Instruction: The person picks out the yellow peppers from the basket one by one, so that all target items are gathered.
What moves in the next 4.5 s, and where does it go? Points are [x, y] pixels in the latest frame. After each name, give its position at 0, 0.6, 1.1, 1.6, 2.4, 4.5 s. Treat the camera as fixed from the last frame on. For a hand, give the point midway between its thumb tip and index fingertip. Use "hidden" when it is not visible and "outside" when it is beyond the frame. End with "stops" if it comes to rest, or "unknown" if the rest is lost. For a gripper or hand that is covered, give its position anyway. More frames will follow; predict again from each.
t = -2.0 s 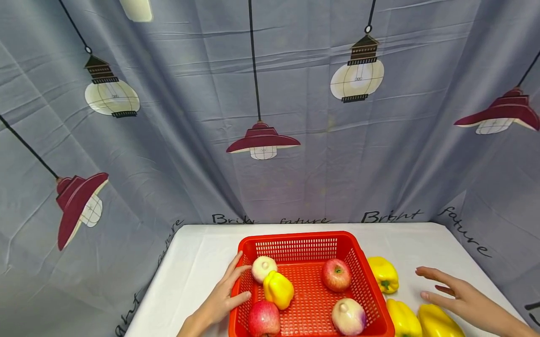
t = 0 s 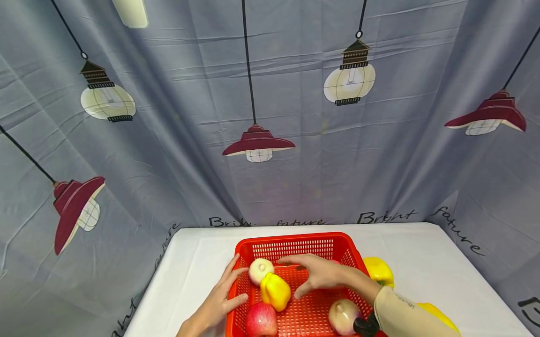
yellow bell pepper: [275, 292] [274, 291] [274, 290] [274, 290] [285, 277] [415, 260]
right hand: [289, 280] [282, 283] [278, 289] [276, 290] [288, 282] [421, 263]

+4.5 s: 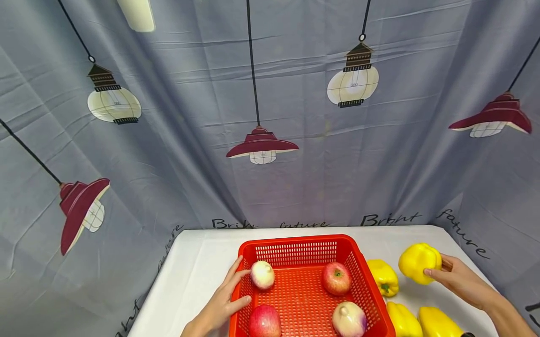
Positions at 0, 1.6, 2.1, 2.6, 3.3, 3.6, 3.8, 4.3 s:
yellow bell pepper: [419, 263] hidden [399, 265] stops

